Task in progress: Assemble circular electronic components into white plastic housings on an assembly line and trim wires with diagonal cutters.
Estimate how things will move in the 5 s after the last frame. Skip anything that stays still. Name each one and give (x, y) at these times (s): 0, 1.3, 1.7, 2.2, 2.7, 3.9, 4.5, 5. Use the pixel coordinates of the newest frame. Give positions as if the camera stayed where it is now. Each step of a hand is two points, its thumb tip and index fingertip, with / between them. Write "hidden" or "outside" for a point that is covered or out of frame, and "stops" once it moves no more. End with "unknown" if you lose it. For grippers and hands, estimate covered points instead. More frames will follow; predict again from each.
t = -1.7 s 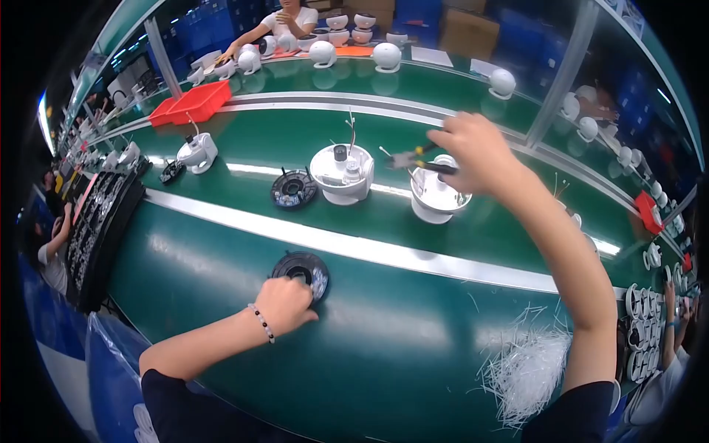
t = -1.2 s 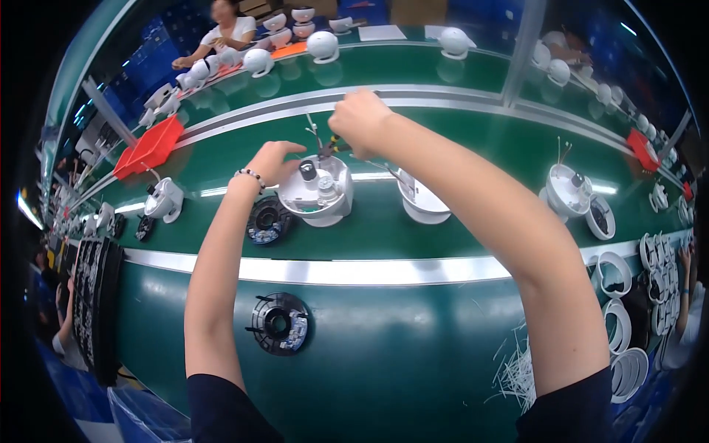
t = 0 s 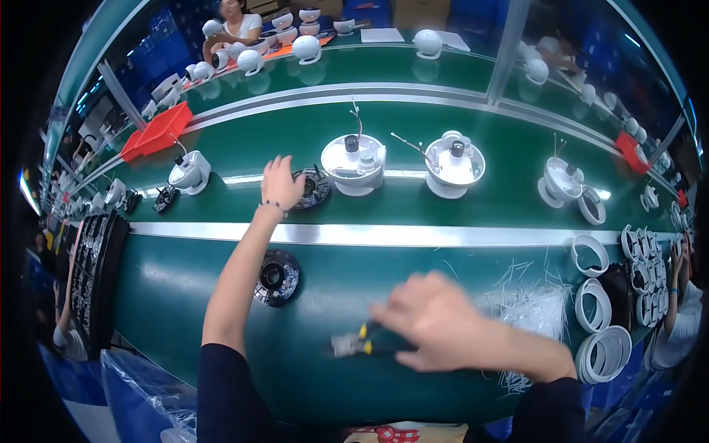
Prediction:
diagonal cutters with black and yellow handles: (363, 341) (268, 367) stops
black disc with circuit board: (309, 188) (322, 252) (303, 248) (281, 243) (253, 265) (215, 261) (258, 184) (264, 182)
white plastic ring: (589, 256) (510, 234) (367, 272) (341, 248) (259, 263) (218, 260) (263, 182) (264, 180)
left hand: (303, 172)/(291, 157) (323, 266)/(313, 242) unknown
right hand: (405, 350)/(384, 311) (497, 268)/(508, 264) (337, 286)/(357, 280) (321, 254)/(369, 216) (247, 291)/(286, 229) (220, 288)/(241, 228) (89, 368)/(92, 373) (78, 343)/(75, 352)

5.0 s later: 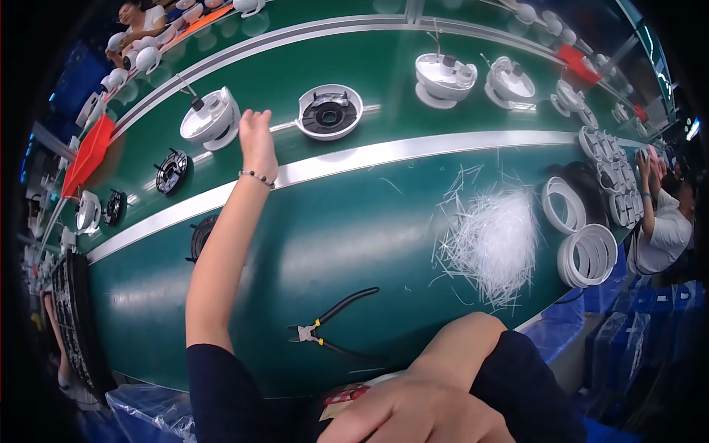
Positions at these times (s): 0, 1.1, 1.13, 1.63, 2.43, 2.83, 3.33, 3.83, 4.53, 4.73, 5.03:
black disc with circuit board: (204, 239) (208, 229) (206, 228) (197, 216) (189, 233) (179, 243) (166, 247) (165, 254) (162, 250) (171, 224) (154, 185)
white plastic ring: (565, 205) (565, 205) (565, 205) (528, 101) (264, 200) (212, 231) (194, 235) (185, 244) (172, 244) (181, 217) (157, 181)
left hand: (266, 109)/(253, 109) (204, 232)/(198, 214) (208, 227)/(203, 210) (233, 218)/(214, 191) (213, 232)/(198, 207) (177, 230)/(204, 212) (160, 227)/(189, 213) (150, 233)/(180, 222) (148, 243)/(167, 224) (147, 214)/(160, 203) (136, 183)/(146, 176)
right hand: outside (586, 195)/(585, 191) (587, 195)/(586, 192) (570, 107)/(570, 100) (240, 245)/(270, 158) (196, 265)/(210, 187) (177, 272)/(182, 201) (171, 280)/(162, 215) (156, 280)/(150, 213) (165, 316)/(145, 248) (229, 373)/(200, 325)

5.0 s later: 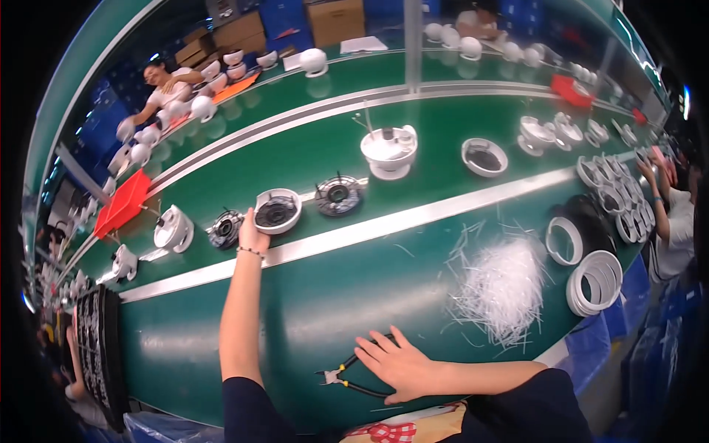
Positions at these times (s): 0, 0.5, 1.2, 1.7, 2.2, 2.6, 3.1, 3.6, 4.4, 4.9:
diagonal cutters with black and yellow handles: (345, 375) (428, 216) (458, 139) (452, 146) (453, 138) (459, 137) (519, 109) (458, 135) (318, 229) (236, 269)
black disc with circuit board: (277, 213) (373, 181) stops
black disc with circuit board: (338, 196) (338, 196) (338, 196) (338, 196) (338, 196) (338, 196) (338, 196) (415, 215) (262, 338) (262, 338)
black disc with circuit board: (226, 229) (226, 229) (226, 229) (226, 229) (226, 229) (226, 229) (226, 229) (226, 229) (297, 215) (153, 321)
white plastic ring: (277, 210) (373, 179) stops
left hand: (254, 206)/(265, 202) (380, 152)/(384, 138) (392, 140)/(392, 138) (413, 130)/(413, 128) (430, 127)/(426, 123) (443, 128)/(438, 125) (460, 185)/(474, 173) (403, 248)/(404, 227) (299, 245)/(295, 220) (248, 323)/(223, 288)
right hand: (393, 397)/(365, 349) (449, 240)/(451, 215) (471, 170)/(478, 142) (459, 174)/(470, 153) (456, 164)/(470, 150) (462, 163)/(473, 154) (519, 140)/(527, 130) (472, 177)/(472, 148) (391, 258)/(387, 219) (311, 284)/(306, 251)

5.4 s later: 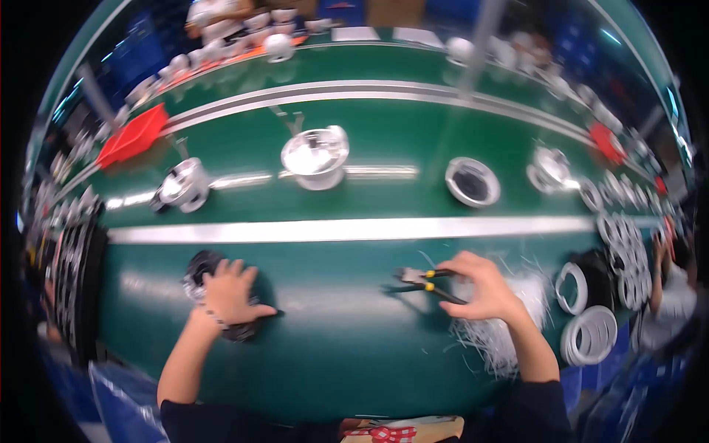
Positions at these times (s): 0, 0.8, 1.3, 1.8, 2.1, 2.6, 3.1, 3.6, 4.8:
diagonal cutters with black and yellow handles: (429, 280) (415, 272) (383, 248) (358, 245) (441, 178) (427, 352) (374, 371) (352, 372) (373, 343)
black disc with circuit board: (238, 319) (191, 322) stops
white camera housing with wires: (316, 156) (341, 260) (358, 284) (350, 288) (359, 296) (354, 293) (306, 165) (410, 141) (410, 141)
white camera housing with wires: (185, 184) (185, 184) (185, 184) (185, 184) (185, 184) (185, 184) (185, 184) (223, 184) (324, 265)
left hand: (274, 306)/(254, 264) (318, 251)/(326, 238) (333, 263)/(329, 256) (324, 259)/(324, 254) (336, 275)/(345, 267) (331, 284)/(319, 243) (294, 168)/(298, 171) (222, 184)/(229, 187) (325, 276)/(337, 248)
right hand: (447, 304)/(443, 269) (443, 303)/(434, 256) (422, 258)/(405, 225) (397, 258)/(389, 240) (470, 218)/(470, 173) (463, 354)/(447, 318) (417, 376)/(394, 345) (397, 373)/(369, 343) (407, 363)/(390, 326)

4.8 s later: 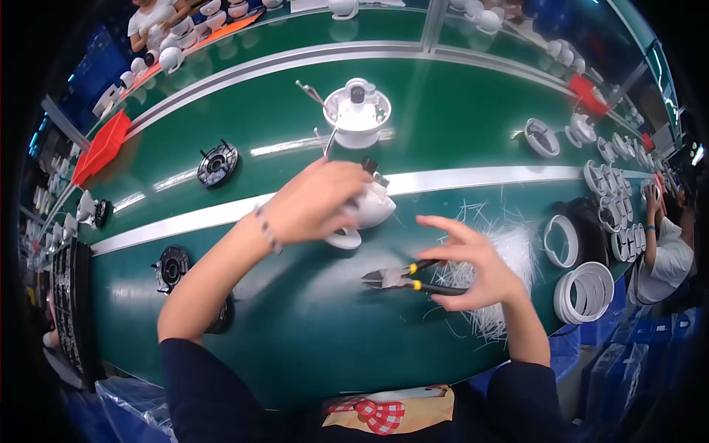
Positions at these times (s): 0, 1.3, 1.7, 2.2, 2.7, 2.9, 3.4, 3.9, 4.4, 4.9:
diagonal cutters with black and yellow handles: (413, 277) (282, 232) (274, 107) outside (208, 399) (304, 349) (235, 364) stops
black disc with circuit board: (218, 165) (218, 165) (218, 165) (218, 165) (218, 165) (218, 165) (238, 148) (207, 200) (164, 213) (165, 237)
white plastic ring: (561, 240) (561, 240) (561, 240) (561, 240) (561, 240) (561, 240) (561, 240) (523, 231) (310, 250) (355, 166)
white camera housing with wires: (360, 205) (281, 270) (256, 275) (252, 278) (152, 157) (148, 162) stops
left hand: (353, 222)/(364, 192) (252, 260)/(241, 257) (260, 277)/(256, 265) (234, 273)/(258, 273) (148, 164)/(161, 158) (164, 150)/(178, 160) (228, 144)/(232, 137) (225, 202)/(226, 191) (212, 222)/(201, 205) (222, 220)/(206, 206)
right hand: (445, 294)/(427, 258) (323, 227)/(295, 205) (377, 122)/(298, 74) outside (274, 419)/(215, 405) (344, 383)/(313, 351) (310, 355)/(308, 328) (500, 272)/(501, 257) (232, 293)/(221, 242) (269, 232)/(274, 169)

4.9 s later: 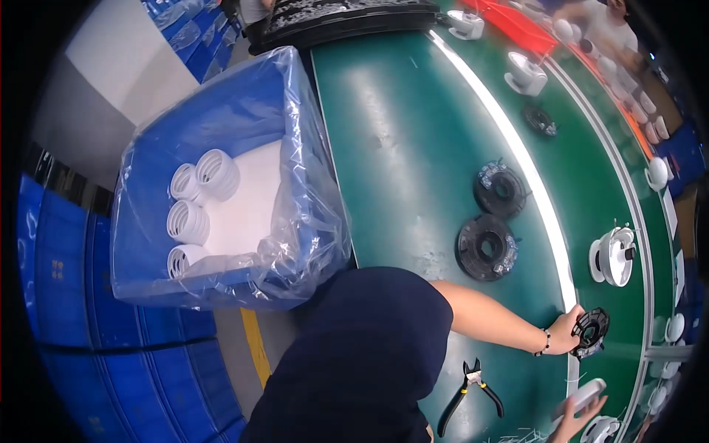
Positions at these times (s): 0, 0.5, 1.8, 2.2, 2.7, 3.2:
black disc with circuit board: (590, 331) (624, 341) (629, 353) (643, 367) (641, 402) (622, 299)
white plastic ring: (580, 399) (596, 339) (593, 330) (601, 323) (604, 330) (601, 250)
left hand: (574, 337)/(584, 316) (590, 298)/(593, 326) (592, 284)/(594, 324) (597, 280)/(602, 310) (593, 285)/(603, 309) (604, 211)/(600, 215)
right hand: (570, 396)/(601, 388) (565, 340)/(617, 342) (558, 328)/(607, 335) (561, 310)/(613, 329) (567, 310)/(612, 342) unknown

